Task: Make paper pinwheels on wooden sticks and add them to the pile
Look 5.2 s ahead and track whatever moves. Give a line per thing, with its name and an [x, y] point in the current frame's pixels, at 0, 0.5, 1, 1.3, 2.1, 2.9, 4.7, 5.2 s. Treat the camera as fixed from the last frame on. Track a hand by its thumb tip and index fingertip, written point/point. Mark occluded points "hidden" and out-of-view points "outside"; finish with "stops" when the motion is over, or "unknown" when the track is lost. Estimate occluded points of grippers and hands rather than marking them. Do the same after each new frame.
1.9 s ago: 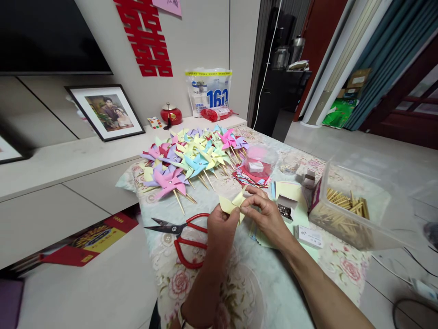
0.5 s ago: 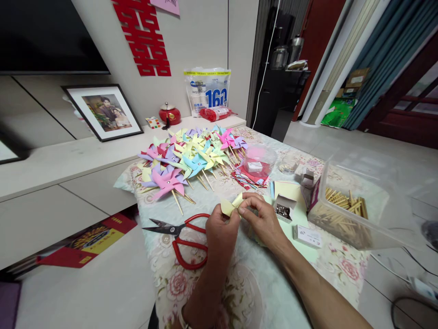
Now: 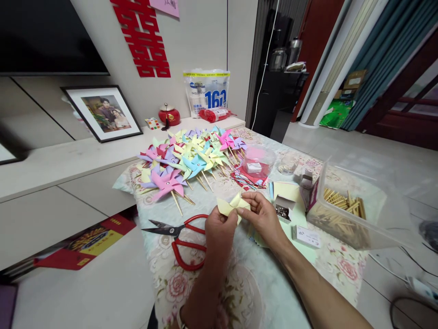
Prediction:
right hand: [236, 210]/[242, 196] [237, 209]/[242, 186] [236, 209]/[239, 188] [237, 210]/[237, 196] [238, 211]/[240, 193] [241, 210]/[239, 199] unknown

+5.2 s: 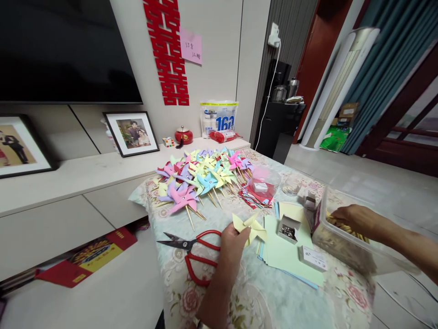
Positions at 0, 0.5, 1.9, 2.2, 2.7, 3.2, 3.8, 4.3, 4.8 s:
yellow paper pinwheel: [249, 228] [249, 226] [246, 224] [246, 224] [258, 237] [247, 249] [252, 257] [251, 231] [255, 228]
wooden stick: hidden hidden [220, 217] [220, 217] [231, 215] [242, 213] [237, 228] [245, 218] [250, 220]
left hand: [252, 227]/[250, 223] [252, 224]/[250, 220] [249, 226]/[245, 222] [249, 223]/[245, 221] [221, 212]/[241, 210] [225, 214]/[229, 211] [240, 217]/[236, 209] [247, 219]/[245, 213] [249, 226]/[252, 217]

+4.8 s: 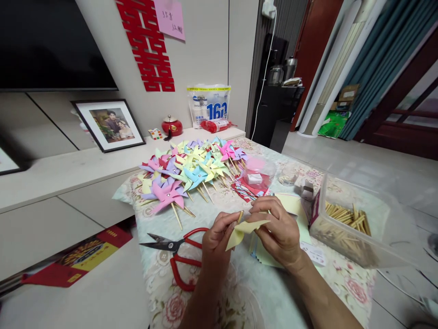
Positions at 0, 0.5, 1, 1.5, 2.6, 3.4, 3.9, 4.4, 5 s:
yellow paper pinwheel: [244, 229] [244, 231] [245, 227] [245, 227] [244, 219] [247, 266] [256, 243] [276, 220] [244, 230]
wooden stick: [240, 218] [242, 220] [243, 219] hidden hidden [216, 223] [226, 221] [237, 218] [233, 217]
left hand: [238, 226]/[242, 216] [238, 229]/[243, 218] [236, 227]/[244, 217] [234, 231]/[244, 221] [232, 227]/[240, 227] [213, 214]/[208, 205] [230, 227]/[238, 211] [236, 227]/[241, 214] [235, 220]/[234, 213]
right hand: [255, 220]/[246, 222] [255, 221]/[247, 222] [256, 219]/[248, 223] [254, 220]/[247, 218] [244, 219]/[246, 218] [250, 271]/[240, 260] [262, 243]/[250, 238] [278, 218]/[274, 216] [248, 228]/[247, 231]

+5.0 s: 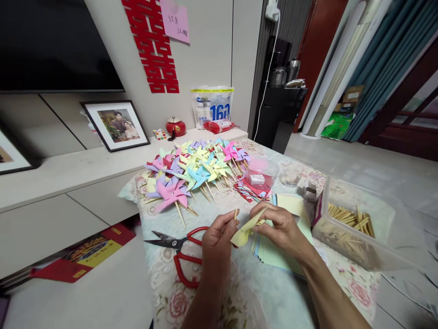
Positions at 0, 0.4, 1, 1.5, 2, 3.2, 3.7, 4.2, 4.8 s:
yellow paper pinwheel: [247, 228] [245, 230] [272, 220] [264, 217] [244, 218] [244, 223] [245, 223] [244, 223] [241, 221]
wooden stick: [235, 216] [233, 214] [231, 243] [232, 223] hidden hidden hidden hidden hidden
left hand: [238, 219]/[237, 212] [235, 218]/[233, 212] [235, 218]/[230, 214] [238, 226]/[237, 211] [252, 223]/[245, 214] [246, 222]/[243, 216] [246, 223]/[243, 216] [247, 223]/[243, 216] [241, 222]/[241, 211]
right hand: [251, 226]/[250, 230] [249, 227]/[249, 232] [272, 218]/[271, 218] [268, 213]/[266, 211] [246, 221]/[247, 220] [352, 216]/[350, 220] unknown

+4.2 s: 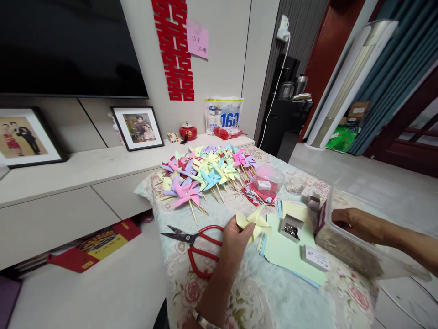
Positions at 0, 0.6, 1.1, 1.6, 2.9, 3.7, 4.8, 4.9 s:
yellow paper pinwheel: [253, 223] [252, 220] [252, 222] [249, 218] [248, 286] [272, 224] [273, 231] [274, 232]
wooden stick: hidden [335, 209] [249, 243] hidden hidden [249, 246] [263, 219] [265, 219]
right hand: [343, 227]/[345, 231] [339, 199]/[334, 194] [247, 215]/[250, 214] [252, 224]/[255, 224] [253, 290]/[240, 283] [273, 224]/[269, 220] [277, 220]/[268, 220] [278, 222]/[269, 220]

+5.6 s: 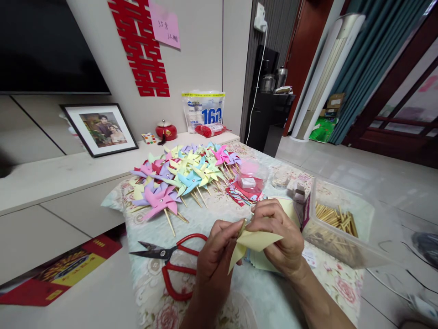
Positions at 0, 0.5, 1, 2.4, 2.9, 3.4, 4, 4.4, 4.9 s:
yellow paper pinwheel: [252, 242] [252, 237] [255, 238] [248, 213] [248, 218] [234, 210] [233, 208] [238, 212] [242, 211]
wooden stick: [242, 228] hidden hidden [244, 267] [241, 269] [239, 266] [239, 262] [242, 268] [240, 269]
left hand: [237, 241]/[244, 223] [238, 244]/[244, 223] [235, 249]/[247, 227] [256, 228]/[250, 224] [256, 229]/[251, 229] [245, 223]/[238, 219] [242, 222]/[235, 218] [247, 224]/[242, 219] [247, 223]/[244, 218]
right hand: [255, 228]/[245, 230] [256, 225]/[248, 231] [256, 227]/[245, 225] [264, 202]/[259, 189] [261, 209]/[247, 204] [257, 204]/[253, 200] [246, 214]/[244, 203] [244, 216]/[242, 204] [252, 210]/[248, 201]

